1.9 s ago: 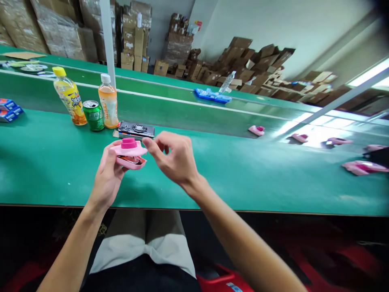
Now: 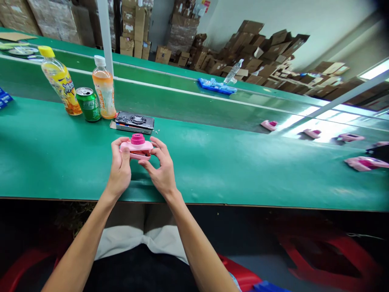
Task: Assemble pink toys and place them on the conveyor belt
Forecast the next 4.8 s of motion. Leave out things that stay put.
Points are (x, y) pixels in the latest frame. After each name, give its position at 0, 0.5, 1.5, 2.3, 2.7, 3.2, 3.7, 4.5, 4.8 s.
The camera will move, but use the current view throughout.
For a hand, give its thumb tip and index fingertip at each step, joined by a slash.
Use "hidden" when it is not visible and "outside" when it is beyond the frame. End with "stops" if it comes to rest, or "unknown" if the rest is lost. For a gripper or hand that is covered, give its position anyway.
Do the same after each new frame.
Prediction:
pink toy camera: (137, 148) (154, 153) (165, 122) (187, 99) stops
pink toy camera: hidden hidden hidden (72, 133) (91, 136) (137, 171) (134, 181) (139, 166) (138, 168)
small silver battery: hidden hidden hidden (54, 130) (73, 133) (121, 158) (120, 160) stops
left hand: (126, 145)/(129, 141) (138, 150)/(137, 146) (135, 170)/(131, 154) (73, 140)/(69, 132) (83, 130)/(79, 133) (128, 156)/(125, 162) (129, 160)/(132, 162) (122, 157)/(125, 162) (118, 154)/(125, 154)
right hand: (139, 157)/(144, 156) (168, 160)/(162, 156) (167, 129)/(167, 117) (171, 121)/(184, 113) (163, 138)/(167, 125) (145, 149)/(137, 149) (127, 159)/(124, 160) (121, 165)/(122, 167) (127, 187)/(126, 194)

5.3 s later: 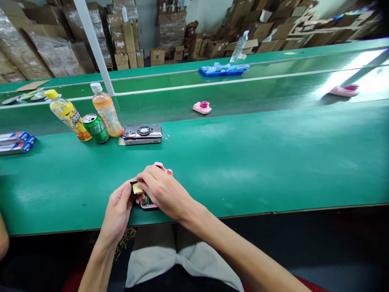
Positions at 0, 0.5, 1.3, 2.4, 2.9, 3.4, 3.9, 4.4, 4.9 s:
small silver battery: (137, 188) (137, 188) (137, 188) (137, 185) (141, 185) (146, 190) (146, 194) (161, 196) (156, 193)
left hand: (134, 181)/(142, 178) (133, 181)/(143, 178) (133, 181)/(143, 179) (133, 180)/(136, 180) (139, 187)/(137, 188) (146, 191)/(145, 197) (148, 197)/(153, 200) (147, 192)/(152, 185) (149, 195)/(153, 187)

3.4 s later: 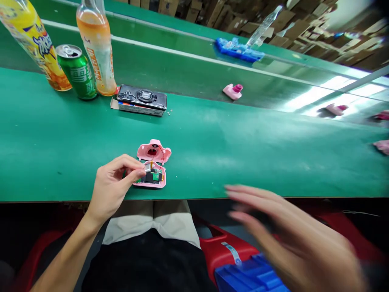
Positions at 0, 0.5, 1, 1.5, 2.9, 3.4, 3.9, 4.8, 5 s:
pink toy camera: (152, 165) (153, 161) (154, 157) (154, 157) (155, 164) (150, 158) (158, 138) (174, 129) (176, 130)
small silver battery: (146, 167) (145, 172) (160, 176) (154, 172) (157, 171) (142, 162) hidden hidden hidden
left hand: (146, 168)/(143, 174) (147, 175)/(151, 178) (143, 168)/(150, 162) (144, 171)/(151, 164) (148, 183)/(149, 178) (116, 148)/(133, 134) (138, 124)/(153, 122) (146, 116)/(149, 108) (153, 119)/(151, 112)
right hand: (205, 204)/(197, 188) (152, 178)/(147, 178) (172, 179)/(160, 177) (166, 173)/(155, 173) (130, 136)/(146, 132) (153, 124)/(161, 118) (157, 110)/(158, 119) (159, 136)/(161, 128) (160, 145)/(164, 134)

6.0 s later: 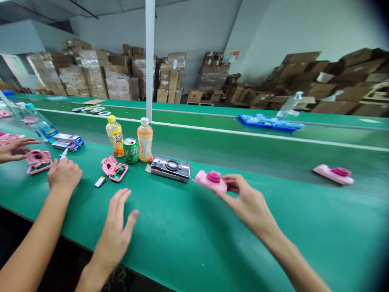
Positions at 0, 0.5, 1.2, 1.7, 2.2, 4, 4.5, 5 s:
pink toy camera: (211, 182) (242, 176) stops
pink toy camera: (115, 169) (118, 171) (170, 238) (173, 222) (173, 222) (173, 222) (166, 236) (166, 235)
small silver battery: (100, 182) (115, 198) (141, 226) (142, 229) (142, 221) (151, 227) (154, 233) (157, 239)
right hand: (210, 186)/(216, 180) (213, 166)/(227, 158) (186, 214)/(187, 205) (149, 225)/(144, 227) (143, 233)/(140, 226) unknown

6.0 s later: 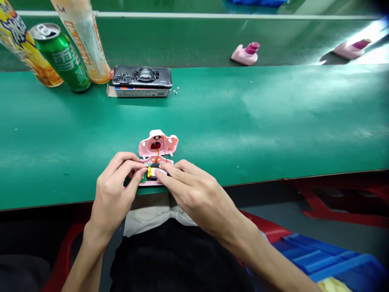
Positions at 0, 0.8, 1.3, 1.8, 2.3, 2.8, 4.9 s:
pink toy camera: (157, 159) (157, 158) (157, 159) (131, 145) (130, 115) (156, 110) (212, 45)
small silver battery: (157, 173) (162, 170) (161, 173) (138, 168) hidden hidden hidden
left hand: (142, 167)/(146, 169) (147, 185)/(153, 177) (149, 185)/(150, 179) (73, 158)/(108, 117) (91, 97)/(119, 98) (139, 99)/(146, 92) unknown
right hand: (166, 177)/(156, 173) (176, 180)/(171, 175) (134, 135)/(163, 139) (139, 141)/(131, 137) unknown

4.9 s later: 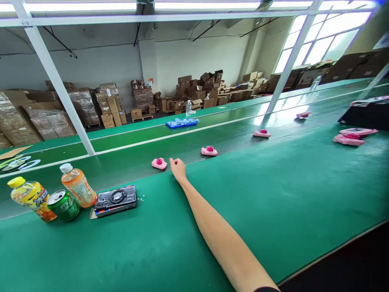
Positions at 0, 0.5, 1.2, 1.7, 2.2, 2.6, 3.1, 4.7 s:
pink toy camera: (159, 164) (161, 163) outside (133, 288) outside (121, 283) (119, 281) (161, 162)
right hand: (166, 160)/(169, 158) (160, 164)/(167, 156) outside/(120, 275) (104, 285)/(129, 289) outside/(122, 278) outside/(128, 287) outside (162, 168)/(162, 168)

